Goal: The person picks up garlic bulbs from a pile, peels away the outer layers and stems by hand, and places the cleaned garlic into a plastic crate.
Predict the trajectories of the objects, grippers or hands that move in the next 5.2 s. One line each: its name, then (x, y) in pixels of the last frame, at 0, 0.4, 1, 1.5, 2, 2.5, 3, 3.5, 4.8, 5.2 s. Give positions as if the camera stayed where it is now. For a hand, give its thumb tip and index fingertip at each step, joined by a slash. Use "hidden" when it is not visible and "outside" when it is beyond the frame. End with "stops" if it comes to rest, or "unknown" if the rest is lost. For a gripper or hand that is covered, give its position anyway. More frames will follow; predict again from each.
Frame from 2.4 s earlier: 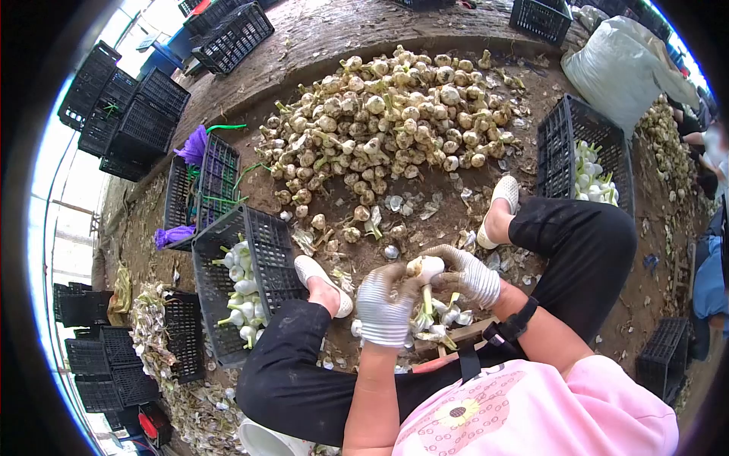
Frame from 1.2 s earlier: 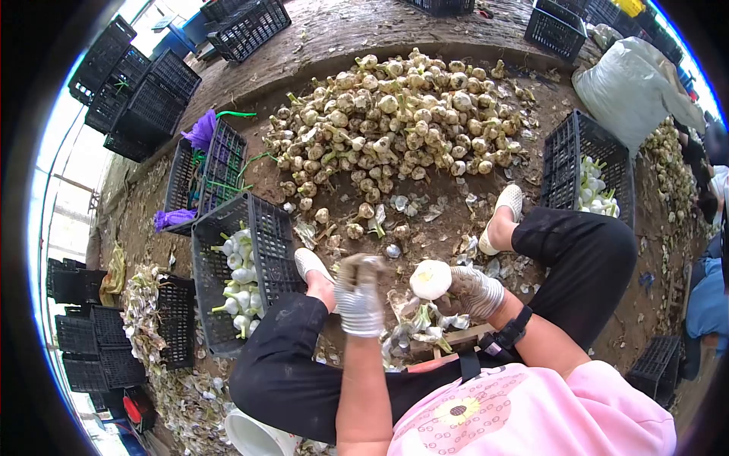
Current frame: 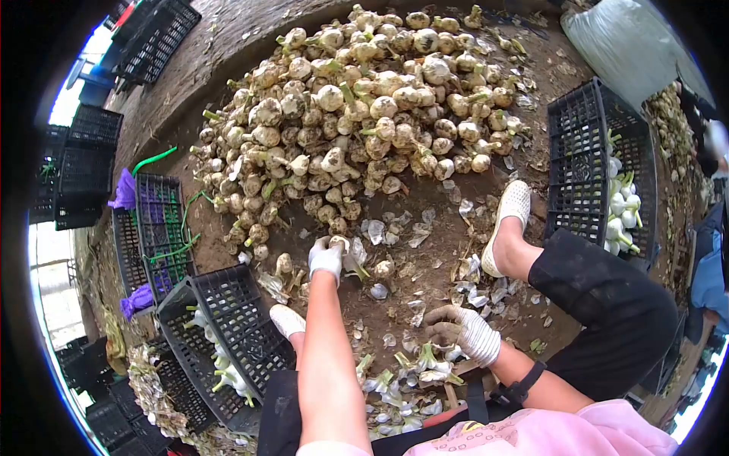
garlic bulb: (338, 244) (418, 362) (427, 392) (429, 375) (374, 406) (429, 387) (441, 398) (471, 367) hidden hidden
garlic bulb: (384, 270) (384, 270) (384, 270) (384, 270) (384, 270) (384, 270) (384, 270) (384, 270) (383, 268) (430, 365)
left hand: (339, 241)/(332, 236) (422, 389)/(406, 351) (444, 415)/(419, 409) (427, 408)/(398, 381) (340, 445)/(360, 401) (411, 411)/(411, 408) (362, 431)/(361, 426) (460, 394)/(459, 385) (392, 269)/(386, 263) (440, 378)/(418, 353)
right hand: (437, 325)/(428, 323) (444, 353)/(435, 350) (446, 393)/(435, 384) (449, 397)/(442, 384) (435, 431)/(416, 390) (433, 413)/(427, 384) (455, 432)/(428, 405) (486, 400)/(464, 376) (455, 324)/(445, 313) (452, 359)/(446, 351)

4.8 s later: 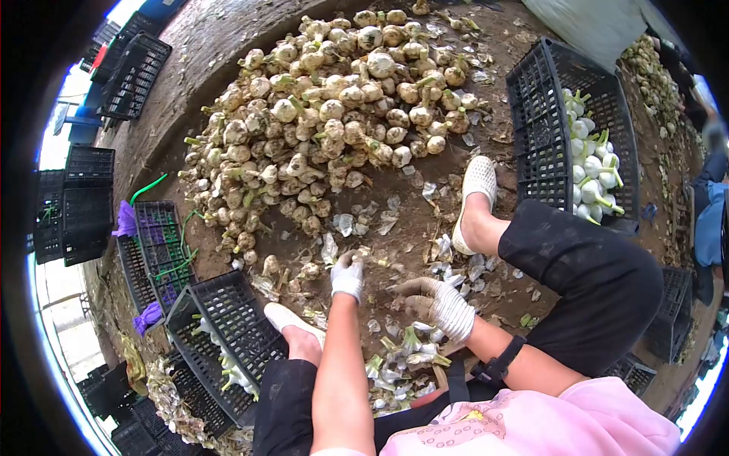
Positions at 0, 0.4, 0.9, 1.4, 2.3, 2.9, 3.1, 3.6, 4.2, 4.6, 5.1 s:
garlic bulb: (354, 258) (384, 346) (394, 371) (387, 376) (392, 378) (396, 383) (396, 388) (403, 378) (416, 370) (417, 366) (410, 364)
left hand: (361, 257)/(356, 252) (395, 354)/(368, 330) (408, 372)/(379, 361) (391, 371)/(380, 351) (379, 383)/(371, 379) (378, 383)/(376, 381) (357, 373)/(353, 371) (368, 372)/(349, 356) (357, 365)/(356, 341) (360, 349)/(360, 347) (335, 358)/(324, 346)
right hand: (407, 301)/(399, 292) (398, 333)/(394, 327) (406, 353)/(396, 341) (399, 377)/(391, 370) (390, 385)/(385, 357) (394, 395)/(389, 365) (408, 409)/(383, 373) (418, 389)/(393, 367) (428, 377)/(405, 368) (433, 372)/(407, 363) (429, 371)/(401, 364)

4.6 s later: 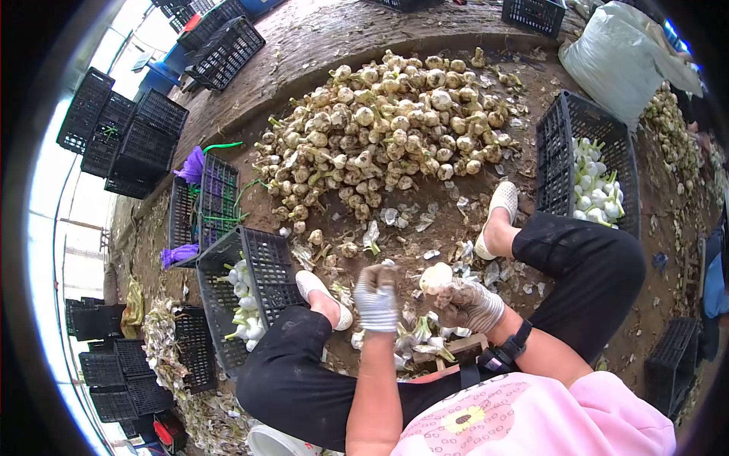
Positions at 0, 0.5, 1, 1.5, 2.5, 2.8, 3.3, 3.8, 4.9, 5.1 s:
garlic bulb: (436, 278) (431, 275) (485, 235) hidden hidden hidden hidden hidden hidden hidden
garlic bulb: hidden hidden hidden hidden (398, 288) (398, 310) (392, 308) (397, 297) (403, 309) (409, 309)
left hand: (392, 268)/(391, 271) (372, 266)/(364, 259) (375, 278)/(369, 270) (318, 250)/(307, 253) (408, 291)/(386, 274) (424, 320)/(388, 290) (407, 315)/(383, 291) (399, 293)/(388, 278) (374, 309)/(371, 307) (398, 314)/(391, 313)
right hand: (448, 286)/(427, 284) (445, 284)/(422, 285) (495, 255)/(476, 255) (414, 276)/(409, 280) (416, 284)/(412, 272) (411, 293)/(409, 288) (411, 295)/(406, 291) (409, 306)/(405, 297) (409, 323)/(401, 296) (411, 323)/(405, 298)

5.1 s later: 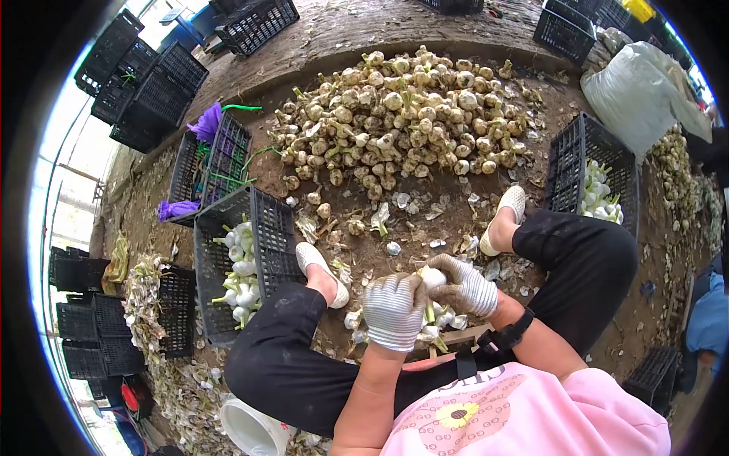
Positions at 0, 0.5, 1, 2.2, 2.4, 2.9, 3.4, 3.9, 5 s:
garlic bulb: hidden hidden hidden (385, 138) (390, 174) (426, 261) (429, 266) (429, 270) (430, 276)
left hand: (421, 282)/(415, 279) (415, 281)/(413, 278) (346, 254)/(350, 253) (390, 138)/(382, 130) (391, 177)/(385, 168) (436, 277)/(418, 246) (433, 281)/(428, 250) (444, 269)/(422, 245) (397, 263)/(397, 263)
right hand: (431, 294)/(424, 270) (431, 292)/(425, 268) (451, 276)/(427, 263) (451, 232)/(441, 233) (446, 234)/(443, 229) (443, 242)/(439, 242) (439, 253)/(432, 253) (437, 274)/(437, 262) (435, 293)/(422, 263)

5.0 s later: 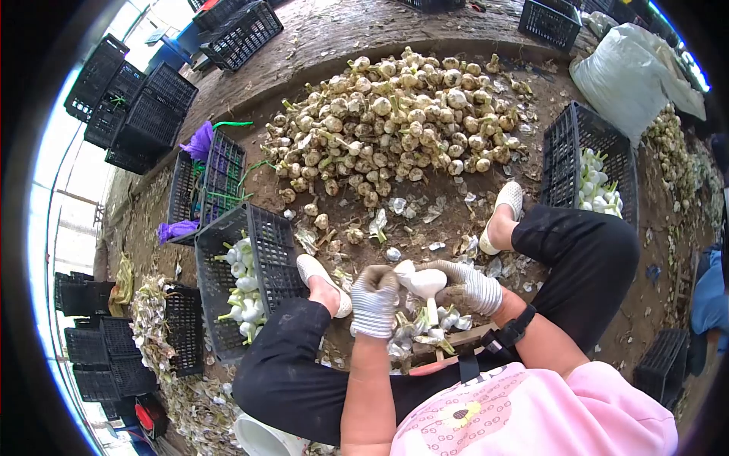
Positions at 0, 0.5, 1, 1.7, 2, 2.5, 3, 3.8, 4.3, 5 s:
garlic bulb: (427, 283) (430, 276) (278, 290) hidden hidden hidden hidden hidden hidden hidden
garlic bulb: (311, 210) (311, 210) (311, 210) (310, 209) (345, 200) (428, 258) (400, 283) (367, 280) (419, 278) (428, 283)
left hand: (394, 273)/(394, 273) (325, 264)/(329, 266) (269, 295)/(284, 273) (309, 202)/(296, 204) (344, 197)/(339, 194) (418, 279)/(400, 249) (405, 279)/(397, 268) (338, 270)/(364, 259) (408, 286)/(405, 283) (409, 272)/(404, 276)
right hand: (433, 300)/(419, 271) (438, 289)/(418, 280) (427, 263)/(418, 263) (427, 253)/(424, 259) (433, 248)/(432, 244) (427, 250)/(425, 249) (417, 282)/(411, 275) (423, 313)/(414, 284) (421, 290)/(419, 275) (433, 293)/(424, 271)

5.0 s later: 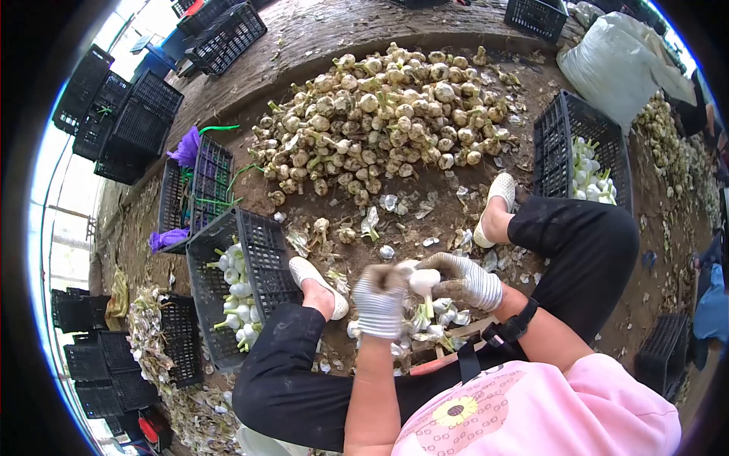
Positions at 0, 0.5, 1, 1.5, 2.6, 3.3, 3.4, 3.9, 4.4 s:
garlic bulb: (424, 280) (469, 250) hidden hidden hidden hidden hidden hidden hidden
dark gray plastic crate of peeled garlic: (238, 287) (238, 287) (238, 287) (238, 287) (246, 298) (237, 312) (233, 311) stops
left hand: (404, 270)/(399, 274) (364, 262)/(363, 258) (251, 333)/(239, 332) (276, 404)/(265, 401) (248, 353)/(250, 360) (259, 360)/(252, 358) (235, 341)/(226, 330) (295, 155)/(281, 158) (346, 180)/(333, 169)
right hand: (430, 291)/(420, 268) (489, 239)/(454, 231) (470, 259)/(451, 262) (427, 261)/(423, 267) (405, 286)/(405, 288) (381, 256)/(376, 261) (396, 222)/(385, 230) (423, 219)/(418, 233) (423, 227)/(420, 233)

